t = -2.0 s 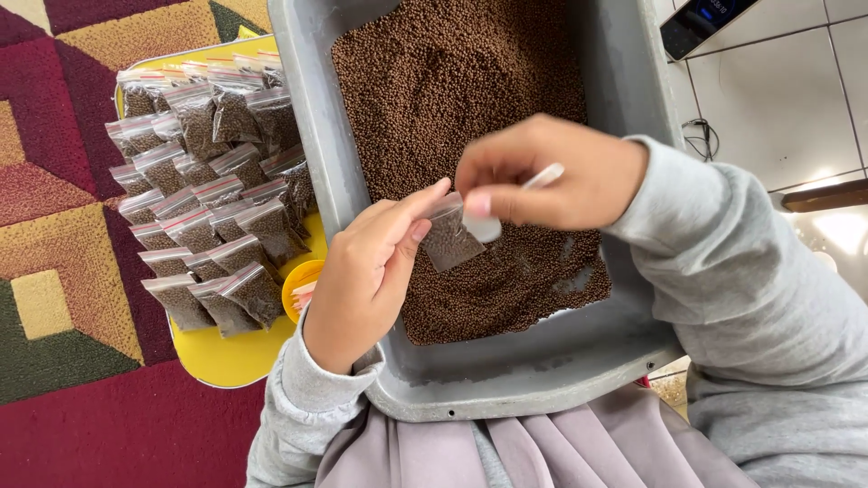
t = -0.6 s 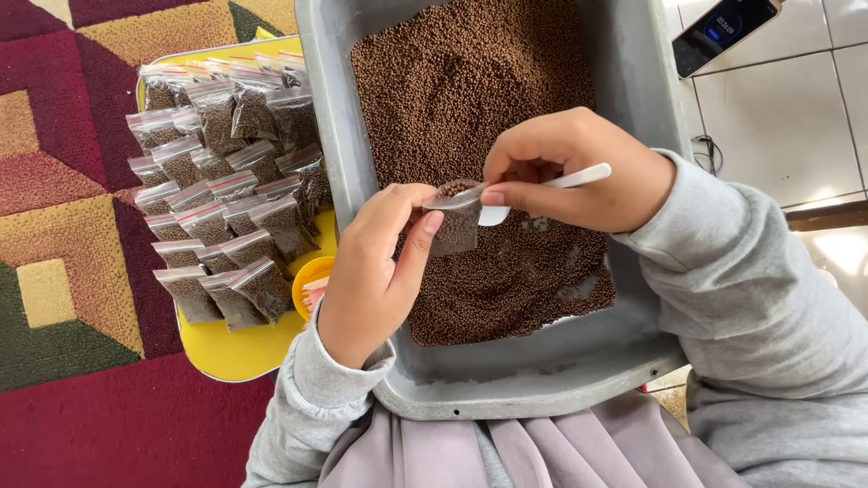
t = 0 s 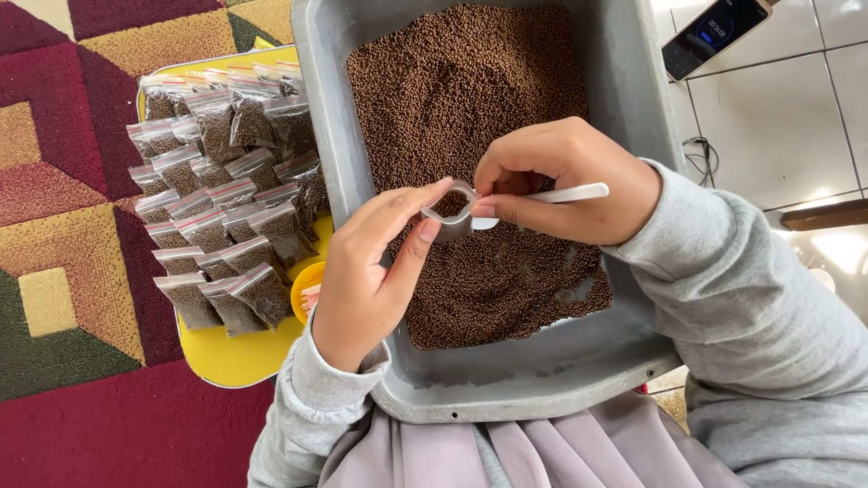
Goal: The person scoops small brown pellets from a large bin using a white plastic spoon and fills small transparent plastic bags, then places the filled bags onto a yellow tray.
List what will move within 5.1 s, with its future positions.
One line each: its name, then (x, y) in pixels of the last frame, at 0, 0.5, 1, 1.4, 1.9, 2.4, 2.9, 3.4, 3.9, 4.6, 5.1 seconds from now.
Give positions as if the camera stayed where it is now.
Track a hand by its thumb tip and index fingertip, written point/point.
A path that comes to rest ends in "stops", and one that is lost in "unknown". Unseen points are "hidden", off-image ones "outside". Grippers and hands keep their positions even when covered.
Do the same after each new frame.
white plastic spoon: (534, 201) (520, 213) (527, 214) (522, 223) (513, 232) (521, 225) (536, 198) (522, 223) (524, 226) (524, 234) (528, 218)
small zip bag of pellets: (450, 214) (447, 239) (453, 230) (456, 237) (453, 256) (450, 258) (450, 224) (455, 221) (456, 220) (448, 221) (459, 228)
left hand: (442, 226)/(447, 183) (435, 231)/(443, 215) (438, 233)/(433, 224) (441, 245)/(436, 237) (457, 251)/(437, 256) (456, 245)/(433, 251) (467, 256)/(454, 253) (463, 256)/(460, 240) (463, 254)/(466, 247) (457, 248)/(459, 229) (454, 245)/(444, 264)
right hand: (481, 217)/(490, 205) (482, 227)/(480, 219) (492, 228)/(488, 222) (493, 239)/(488, 236) (476, 252)/(466, 246) (478, 244)/(476, 241) (476, 190)/(478, 210) (469, 244)/(476, 249) (479, 254)/(470, 252) (468, 264)/(498, 271) (486, 221)/(498, 228)

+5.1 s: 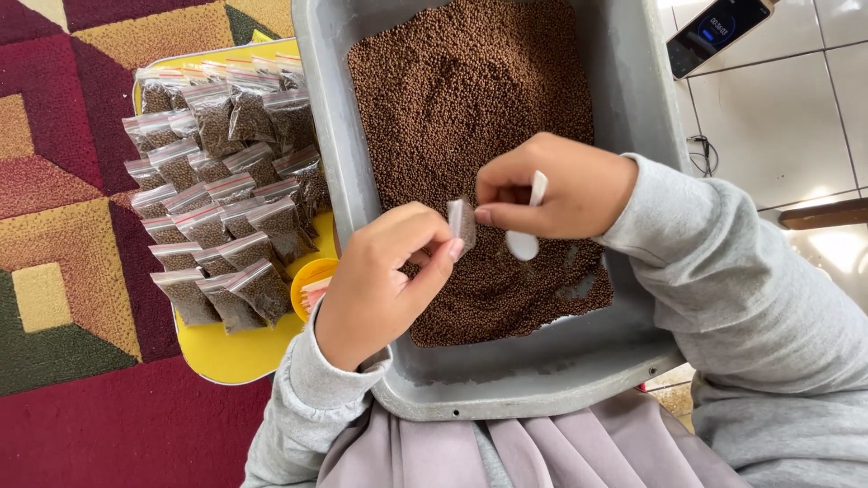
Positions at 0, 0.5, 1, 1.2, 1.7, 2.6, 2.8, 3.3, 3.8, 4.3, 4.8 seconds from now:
white plastic spoon: (530, 214) (513, 229) (515, 223) (512, 225) (506, 223) (525, 194) (522, 195) (536, 242) (518, 250) (517, 246) (510, 211)
small zip bag of pellets: (461, 224) (449, 212) (451, 215) (453, 207) (440, 195) (459, 210) (460, 207) (432, 191) (455, 207) (465, 218) (469, 203)
left hand: (456, 241)/(445, 260) (465, 249)/(454, 266) (470, 249)/(455, 258) (468, 245)/(456, 240) (452, 241)/(450, 224) (442, 230)/(442, 186) (448, 225)/(454, 210) (436, 220)/(436, 209) (467, 245)/(471, 248) (455, 229)/(450, 246) (450, 225)/(450, 239)
right hand: (487, 217)/(500, 224) (462, 228)/(471, 236) (468, 225)/(473, 231) (462, 225)/(467, 236) (463, 222)/(463, 232) (477, 192)/(477, 173) (476, 188)/(471, 172) (486, 238)/(489, 233) (471, 237)/(477, 250) (486, 233)/(498, 243) (491, 212)/(467, 159)

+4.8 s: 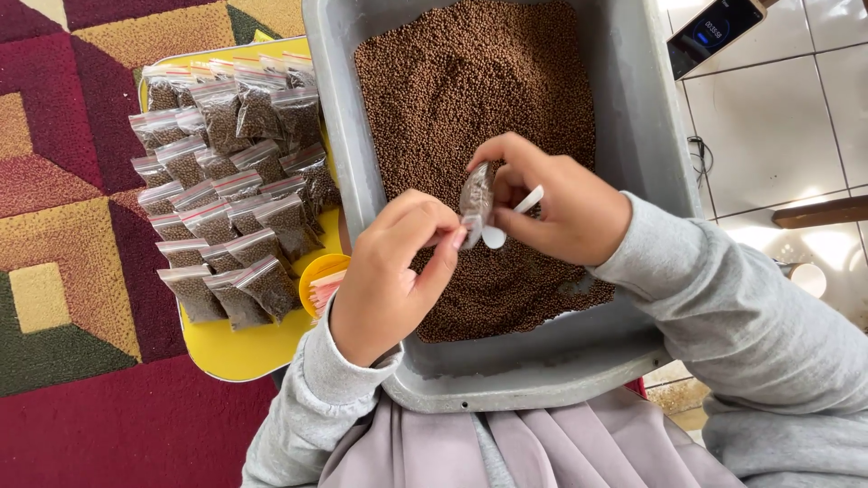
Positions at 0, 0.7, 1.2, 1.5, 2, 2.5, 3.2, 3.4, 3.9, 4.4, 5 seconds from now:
white plastic spoon: (515, 213) (533, 222) (562, 202) (555, 207) (553, 210) (519, 213) (535, 211) (533, 210) (528, 227) (538, 213) (572, 195)
small zip bag of pellets: (476, 205) (472, 209) (493, 206) (486, 211) (485, 218) (465, 212) (470, 206) (464, 200) (468, 232) (467, 200) (468, 208)
left hand: (458, 226)/(458, 241) (455, 219)/(436, 183) (459, 218)/(456, 207) (462, 224)/(453, 228) (455, 234)/(453, 225) (458, 226)/(462, 193) (466, 232)/(449, 184) (462, 233)/(457, 184) (459, 230)/(462, 216) (449, 211)/(454, 194) (445, 216)/(454, 189)
right hand: (497, 213)/(473, 161) (490, 230)/(496, 225) (523, 219)/(498, 210) (518, 224)/(501, 222) (516, 239)/(522, 234) (490, 251)/(478, 210) (481, 237)/(488, 225) (482, 232)/(476, 214) (487, 230)/(465, 232) (499, 200)/(471, 191) (497, 204)/(508, 191)

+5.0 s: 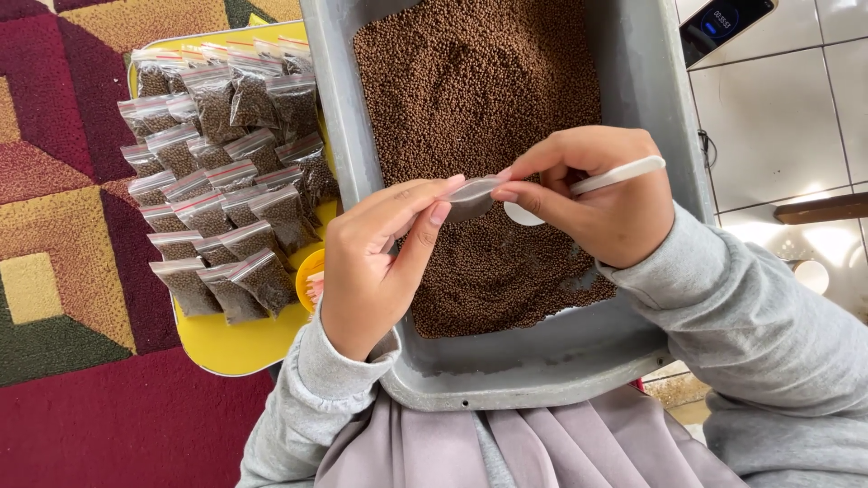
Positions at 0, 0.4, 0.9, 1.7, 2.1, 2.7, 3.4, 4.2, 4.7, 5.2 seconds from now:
white plastic spoon: (579, 188) (567, 197) (552, 208) (564, 195) (573, 196) (566, 217) (541, 237) (566, 213) (583, 202) (577, 213)
small zip bag of pellets: (471, 201) (479, 234) (472, 253) (477, 224) (500, 252) (484, 267) (496, 255) (482, 247) (489, 240) (489, 247)
left hand: (448, 208)/(457, 181) (446, 221)/(453, 217) (457, 236)/(457, 239) (483, 255)/(477, 256) (506, 292)/(445, 296) (493, 285)/(418, 310) (503, 301)/(425, 301) (486, 272)/(422, 301) stops
right hand: (501, 197)/(512, 184) (503, 209)/(505, 200) (491, 228)/(493, 225) (495, 218)/(492, 207) (489, 231)/(498, 234) (502, 232)/(517, 257) (476, 266)/(488, 284) (500, 210)/(491, 233) (536, 178)/(538, 236) (524, 209)/(539, 239)

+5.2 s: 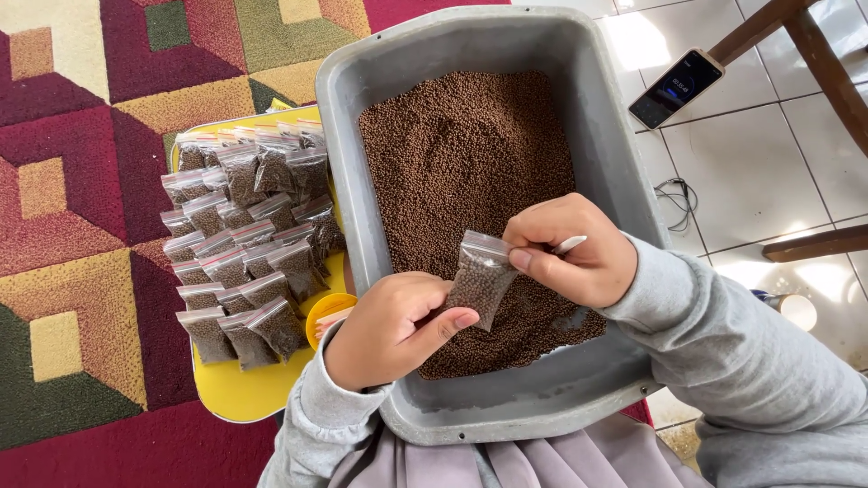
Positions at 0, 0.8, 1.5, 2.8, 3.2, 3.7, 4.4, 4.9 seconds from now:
white plastic spoon: (555, 252) (506, 275) (344, 219) (320, 198) (314, 219) (362, 298) (381, 327) (380, 327)
small zip bag of pellets: (480, 279) (405, 288) (248, 250) (252, 221) (216, 223) stops
left hand: (477, 307)/(422, 334) (402, 324)/(392, 332) (280, 295)/(270, 306) (278, 260)/(260, 278) (278, 284)/(264, 298) (344, 374)/(341, 370) (343, 375)/(344, 361) (350, 370)/(346, 360)
right hand: (510, 250)/(526, 275) (463, 258)/(461, 255) (311, 222)/(322, 216) (307, 199)/(299, 177) (284, 211)/(290, 202) (370, 340)/(353, 333) (378, 358)/(370, 346) (380, 351)/(362, 345)

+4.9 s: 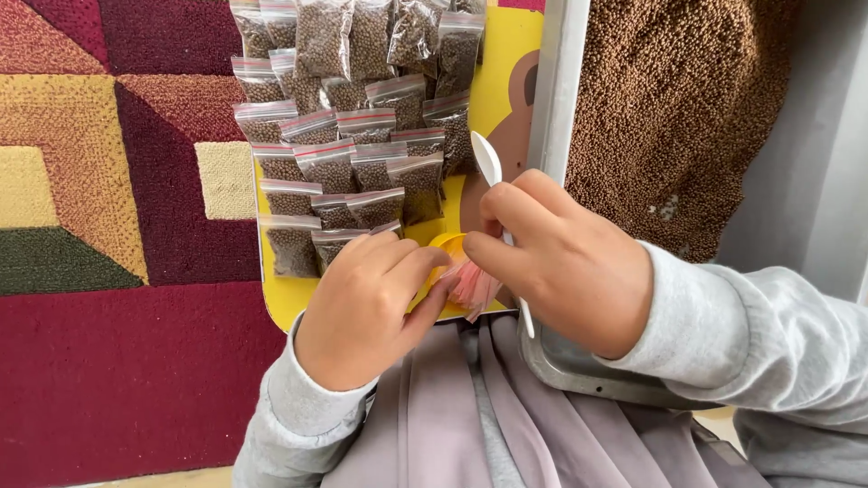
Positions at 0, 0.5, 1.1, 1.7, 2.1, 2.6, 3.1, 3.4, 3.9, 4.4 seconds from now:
white plastic spoon: (506, 233) (577, 219) (634, 233) (611, 220) (621, 244) (687, 196) (750, 211) (740, 209) outside (830, 246)
small empty clear zip bag: (458, 271) (488, 263) (554, 281) (576, 257) (583, 267) (608, 260) (662, 241) (661, 241) (651, 242) (649, 241)
left hand: (446, 276)/(444, 264) (459, 275)/(465, 267) (556, 313)/(545, 313) (571, 291)/(553, 294) (579, 303)/(557, 308) (648, 305)/(645, 202) (661, 285)/(657, 193) (646, 260)/(655, 228) (630, 245)/(653, 223) (664, 274)/(659, 216)
right hand: (498, 262)/(480, 252) (547, 255)/(528, 247) (601, 277)/(590, 261) (591, 245)/(594, 238) (603, 261)/(583, 263) (618, 226)/(654, 230) (675, 218)/(690, 233) (689, 193)/(672, 214) outside (778, 249)/(815, 231)

